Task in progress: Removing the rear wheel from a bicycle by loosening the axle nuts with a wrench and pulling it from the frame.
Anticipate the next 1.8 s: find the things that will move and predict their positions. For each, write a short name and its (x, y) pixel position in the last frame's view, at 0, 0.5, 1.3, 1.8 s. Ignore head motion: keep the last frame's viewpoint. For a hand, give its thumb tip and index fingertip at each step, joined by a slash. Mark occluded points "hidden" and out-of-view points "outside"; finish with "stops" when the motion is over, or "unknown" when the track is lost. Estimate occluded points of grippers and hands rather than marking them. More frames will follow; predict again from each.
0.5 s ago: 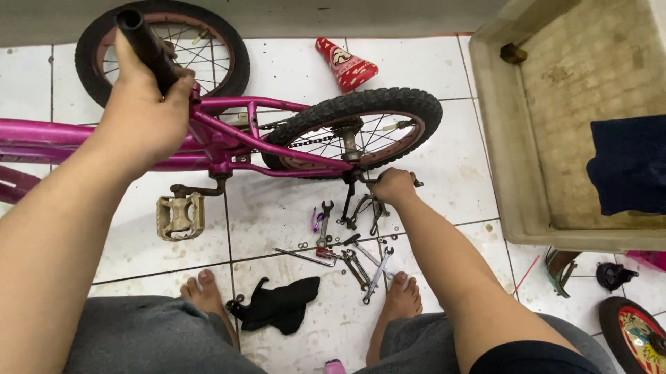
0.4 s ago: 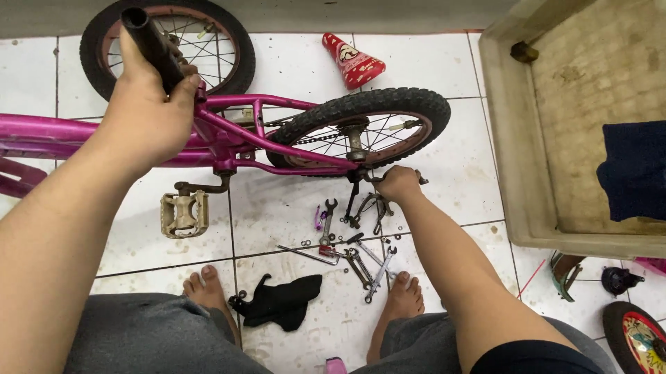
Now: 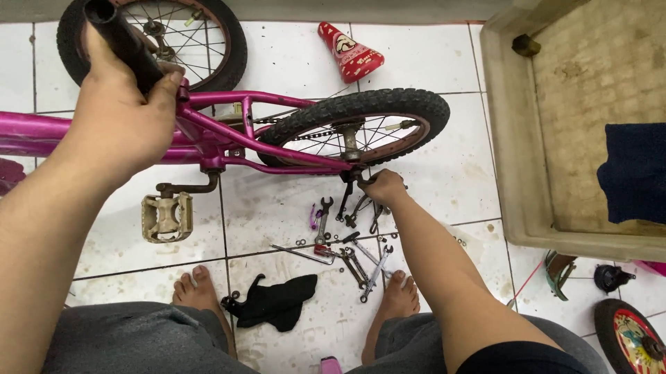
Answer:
pink bicycle: (206, 135) (186, 152) (200, 150) (199, 147)
metal socket wrench: (375, 184) (397, 190) (380, 205) (380, 205)
left hand: (165, 81)/(129, 34) (152, 82)/(111, 24) (149, 74)/(104, 13) (147, 73)/(111, 31)
right hand: (360, 184)/(370, 192) (374, 197)/(396, 208) (340, 216)/(346, 214) (352, 218)/(355, 207)

